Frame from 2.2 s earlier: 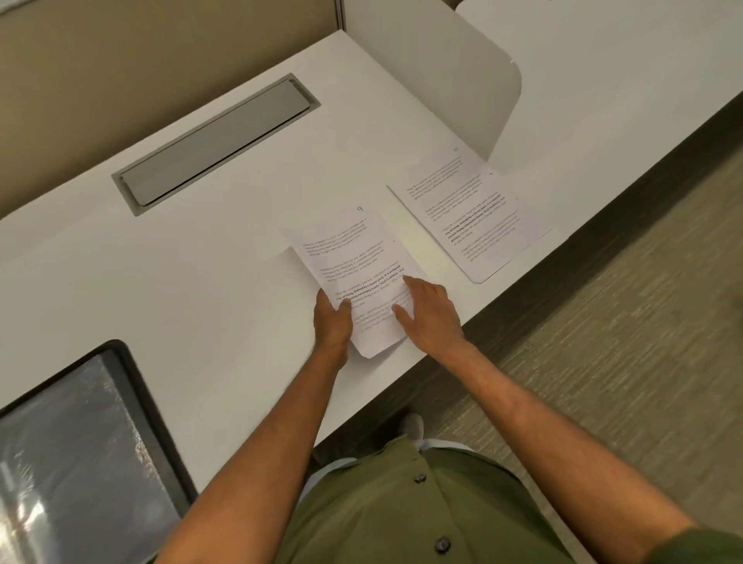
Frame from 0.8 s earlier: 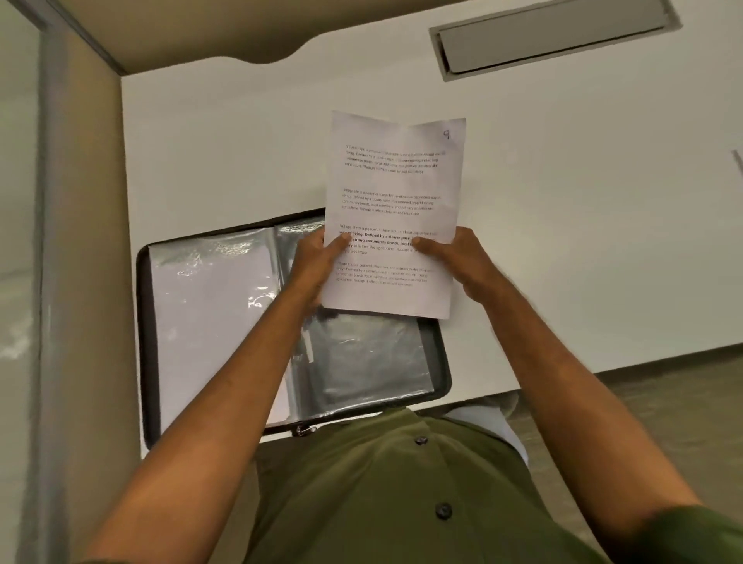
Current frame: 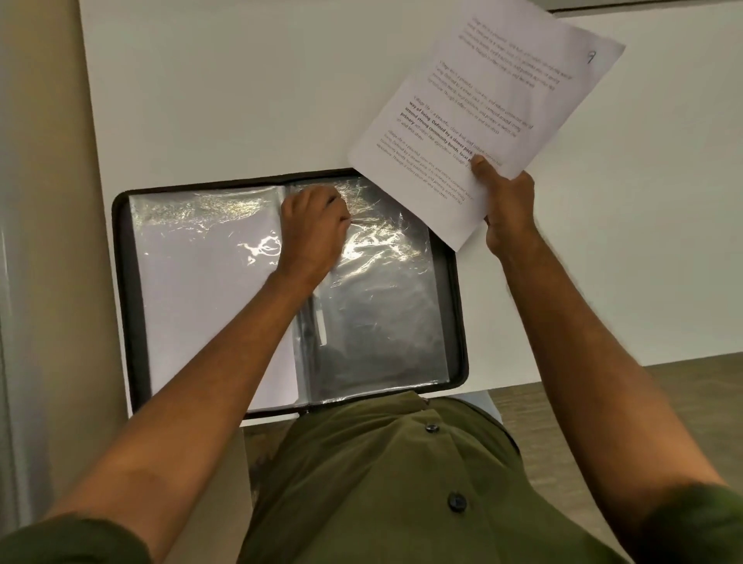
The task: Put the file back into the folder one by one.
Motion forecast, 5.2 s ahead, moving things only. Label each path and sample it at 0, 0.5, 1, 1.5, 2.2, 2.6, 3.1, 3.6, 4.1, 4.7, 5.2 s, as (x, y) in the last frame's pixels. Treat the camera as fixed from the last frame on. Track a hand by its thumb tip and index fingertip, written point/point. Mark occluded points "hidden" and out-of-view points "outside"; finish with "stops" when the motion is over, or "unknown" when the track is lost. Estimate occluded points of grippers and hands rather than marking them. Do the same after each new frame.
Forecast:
printed sheet numbered 9: (478, 114) (457, 82) (448, 55) (398, 73) (377, 106) (368, 117) (350, 146) (356, 188) (361, 211) (367, 258) (368, 296)
left hand: (342, 221)/(342, 220) (338, 221)/(341, 222) (366, 178)/(366, 180) (365, 177)/(364, 178) (336, 177)/(329, 186) (306, 187)/(307, 189) (290, 154)/(287, 163) (296, 152)/(299, 160) (303, 163)/(301, 172) (303, 170)/(308, 173) (328, 187)/(316, 189)
right hand: (470, 164)/(479, 155) (454, 124)/(457, 126) (430, 102)/(438, 96) (403, 122)/(407, 110) (401, 150)/(396, 136) (398, 156)/(390, 143) (387, 173)/(377, 159) (392, 165)/(406, 168) (381, 124)/(379, 128) (366, 171)/(371, 174) (367, 216)/(362, 211)

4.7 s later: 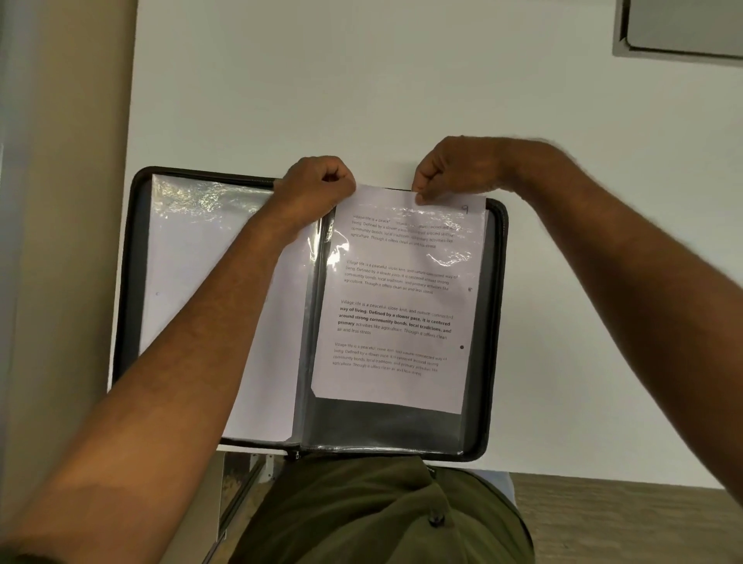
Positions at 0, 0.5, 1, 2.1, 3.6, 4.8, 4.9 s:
printed sheet numbered 9: (401, 298) (392, 339) (393, 351) (400, 352) hidden hidden hidden
left hand: (351, 184)/(356, 189) (375, 211)/(360, 207) (368, 230)/(356, 202) (353, 437)/(339, 379) (185, 422)/(166, 378) (514, 444)/(515, 386) (577, 457)/(581, 399)
right hand: (421, 199)/(426, 203) (412, 252)/(407, 243) (423, 180)/(433, 198) (440, 387)/(450, 382) (340, 434)/(378, 393) (604, 474)/(651, 444) (661, 489)/(711, 460)

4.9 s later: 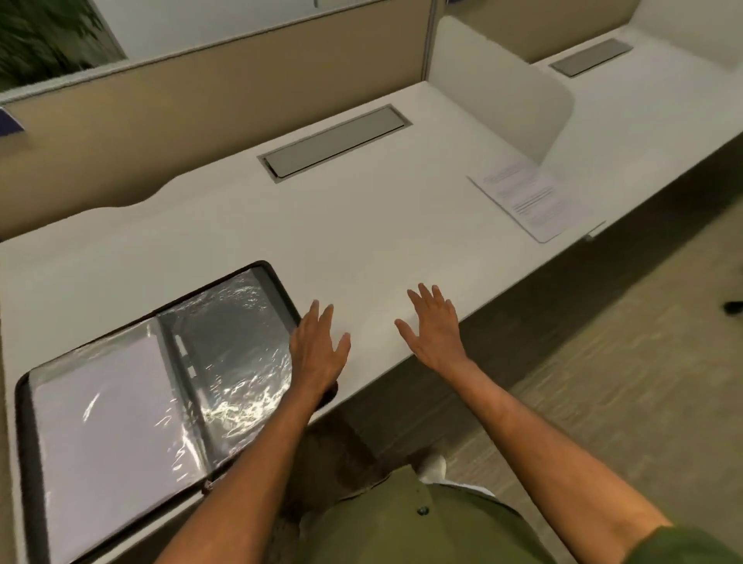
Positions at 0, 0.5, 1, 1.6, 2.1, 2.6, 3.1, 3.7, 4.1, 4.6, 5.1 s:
printed sheet numbered 10: (529, 200) (529, 200) (529, 200) (521, 204) (523, 202) (526, 205) (494, 241) (414, 315) (317, 329) (240, 296) (278, 263)
left hand: (351, 331)/(333, 304) (469, 261)/(451, 237) (506, 210)/(488, 194) (514, 197)/(493, 190) (518, 191)/(502, 191) (520, 201)/(520, 197) (493, 247)/(493, 243) (396, 351)/(400, 354) (317, 402)/(322, 401) (237, 386)/(242, 386) (212, 324)/(213, 331)
right hand: (404, 316)/(417, 288) (518, 245)/(531, 224) (547, 199)/(561, 183) (541, 194)/(562, 180) (555, 190)/(560, 181) (561, 184)/(561, 176) (527, 212)/(521, 213) (449, 306)/(438, 300) (348, 323)/(339, 319) (257, 288)/(257, 285) (280, 270)/(285, 262)

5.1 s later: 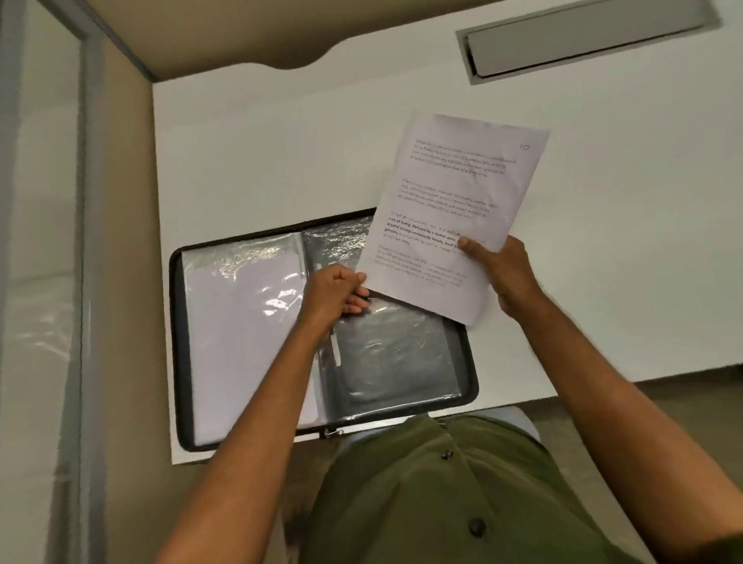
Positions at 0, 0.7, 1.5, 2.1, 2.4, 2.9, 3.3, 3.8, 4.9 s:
printed sheet numbered 10: (450, 219) (470, 204) (452, 167) (434, 130) (420, 118) (379, 139) (368, 154) (357, 175) (360, 231)
left hand: (362, 279)/(361, 286) (348, 260)/(346, 239) (355, 246)/(355, 230) (354, 226)/(354, 229) (351, 224)/(352, 232) (348, 218)/(346, 224) (346, 216)/(345, 221) (302, 213)/(301, 227) (314, 204)/(308, 220)
right hand: (461, 242)/(466, 228) (459, 234)/(472, 227) (445, 200)/(457, 189) (433, 167)/(439, 164) (414, 156)/(428, 153) (389, 176)/(398, 162) (389, 186)/(390, 172) (388, 200)/(384, 186) (380, 199)/(377, 192)

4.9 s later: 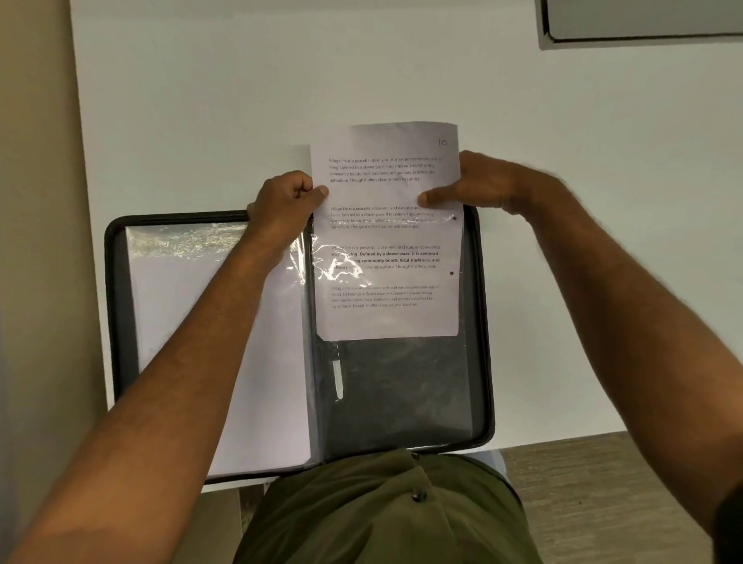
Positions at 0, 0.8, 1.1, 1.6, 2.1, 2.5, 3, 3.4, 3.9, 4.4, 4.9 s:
printed sheet numbered 10: (387, 233) (392, 285) (391, 311) (392, 348) (403, 364) stops
left hand: (328, 188)/(314, 206) (330, 194)/(320, 207) (325, 203)/(328, 208) (336, 208)/(333, 216) (332, 250)/(326, 217) (257, 349)/(223, 308) (214, 413)/(150, 396) (206, 407)/(145, 408) (196, 395)/(139, 410) (158, 398)/(152, 404) (399, 395)/(403, 386)
right hand: (418, 193)/(411, 179) (407, 200)/(408, 200) (398, 216)/(398, 216) (413, 241)/(401, 251) (404, 205)/(402, 200) (423, 317)/(442, 273) (445, 379)/(459, 343) (478, 366)/(501, 335) (472, 352)/(487, 330) (457, 383)/(458, 346) (461, 364)/(456, 388)

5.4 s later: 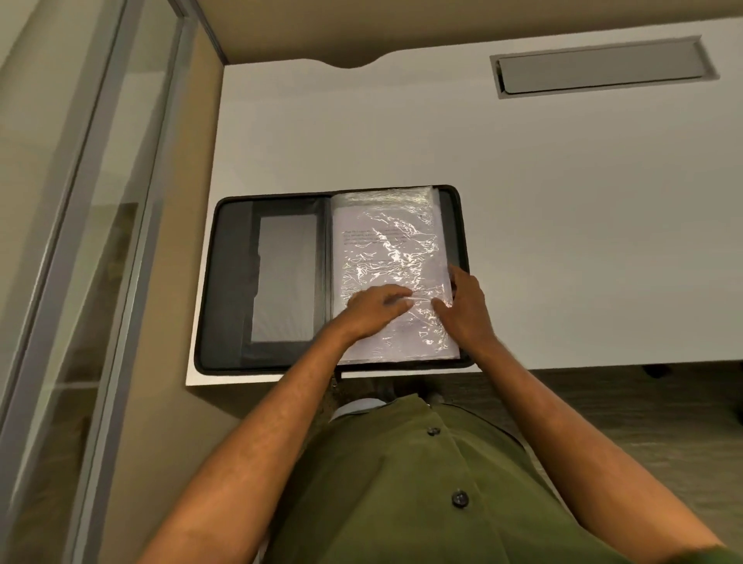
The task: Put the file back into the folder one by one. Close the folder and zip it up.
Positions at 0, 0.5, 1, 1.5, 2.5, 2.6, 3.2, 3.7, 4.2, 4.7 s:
navy zip folder with plastic sleeves: (331, 280) (331, 280) (335, 285) (339, 280) (404, 273) (404, 273) (403, 243) (397, 197) (398, 188) (398, 183)
left hand: (404, 298)/(403, 290) (241, 304)/(205, 297) (208, 299)/(189, 305) (186, 261)/(183, 269) (390, 294)/(345, 270) (381, 290)/(335, 275) (364, 240)/(337, 245) (357, 203)/(339, 196) (332, 260)/(333, 260) (335, 285)/(336, 284)
right hand: (430, 300)/(441, 273) (434, 306)/(444, 275) (436, 304)/(443, 273) (434, 302)/(443, 271) (467, 297)/(474, 280) (469, 297)/(469, 283) (459, 254)/(462, 241) (449, 206)/(450, 196) (380, 250)/(379, 247) (333, 285)/(341, 281)

